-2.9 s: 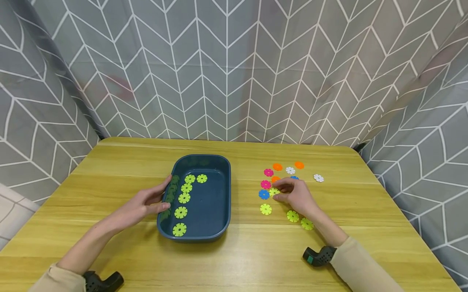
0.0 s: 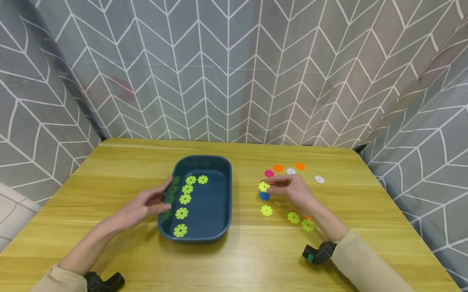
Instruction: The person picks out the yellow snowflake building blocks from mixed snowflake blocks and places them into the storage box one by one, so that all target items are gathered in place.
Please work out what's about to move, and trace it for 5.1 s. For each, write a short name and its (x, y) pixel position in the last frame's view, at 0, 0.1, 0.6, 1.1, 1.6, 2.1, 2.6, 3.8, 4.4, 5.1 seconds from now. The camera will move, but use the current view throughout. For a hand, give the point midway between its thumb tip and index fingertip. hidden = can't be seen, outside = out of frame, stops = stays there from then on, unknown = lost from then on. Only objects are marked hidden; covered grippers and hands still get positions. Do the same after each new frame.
yellow snowflake block: (264, 187) (262, 187) (255, 185) (243, 184) (231, 183) (219, 182) (212, 181) (199, 178) (197, 179) (197, 183)
right hand: (264, 187) (263, 187) (255, 185) (243, 183) (231, 182) (219, 181) (211, 180) (197, 176) (197, 176) (196, 180)

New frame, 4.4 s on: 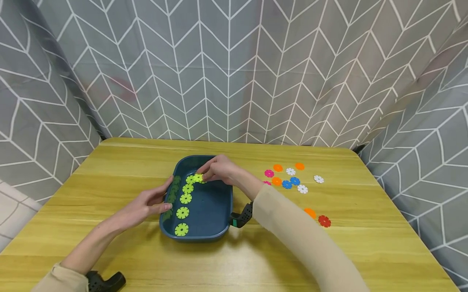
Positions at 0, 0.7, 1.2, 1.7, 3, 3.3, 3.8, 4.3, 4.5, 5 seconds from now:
yellow snowflake block: (197, 178) (197, 183) (201, 187) stops
right hand: (197, 175) (196, 180) (197, 183) (198, 182) (198, 182) (197, 179) (196, 177) (205, 180) (217, 179) (244, 183)

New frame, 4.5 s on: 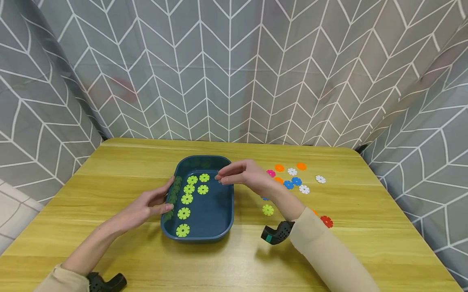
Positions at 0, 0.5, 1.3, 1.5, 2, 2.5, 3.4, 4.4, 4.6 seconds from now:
yellow snowflake block: (295, 217) (295, 217) (295, 217) (295, 217) (295, 217) (290, 213) (289, 212) stops
right hand: (218, 179) (245, 183) (284, 200) (288, 203) (292, 211) (289, 210) stops

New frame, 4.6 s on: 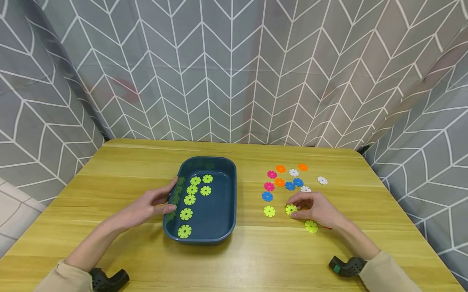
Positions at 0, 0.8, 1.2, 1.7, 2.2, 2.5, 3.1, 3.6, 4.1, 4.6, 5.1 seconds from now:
yellow snowflake block: (291, 209) (291, 208) (286, 205) (275, 206) (266, 207) (263, 204) (259, 201) (249, 198) (239, 195) (230, 192) (218, 187)
right hand: (288, 212) (288, 211) (284, 206) (274, 207) (266, 208) (263, 206) (258, 204) (248, 201) (238, 197) (227, 194) (215, 188)

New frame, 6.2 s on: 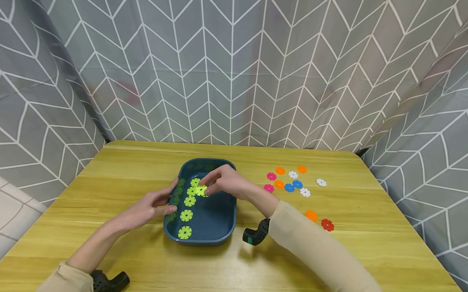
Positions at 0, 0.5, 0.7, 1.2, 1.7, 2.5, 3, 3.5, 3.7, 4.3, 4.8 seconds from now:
yellow snowflake block: (201, 190) (200, 196) (200, 197) (202, 199) stops
right hand: (199, 190) (199, 195) (199, 196) (200, 199) (201, 197) (201, 195) (198, 190) (202, 186) (205, 187) (227, 184) (253, 191)

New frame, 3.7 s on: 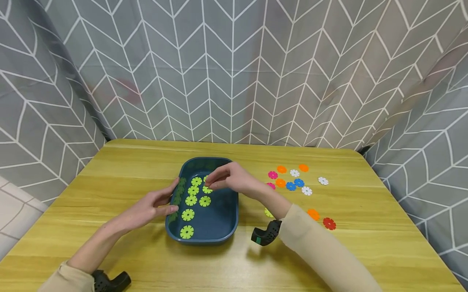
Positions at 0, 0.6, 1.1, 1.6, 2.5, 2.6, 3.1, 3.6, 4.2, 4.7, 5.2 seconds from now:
right hand: (206, 185) (228, 183) (254, 190) (267, 197) (269, 209) (269, 210) (267, 213) (267, 213) (266, 212) (265, 213) (265, 208)

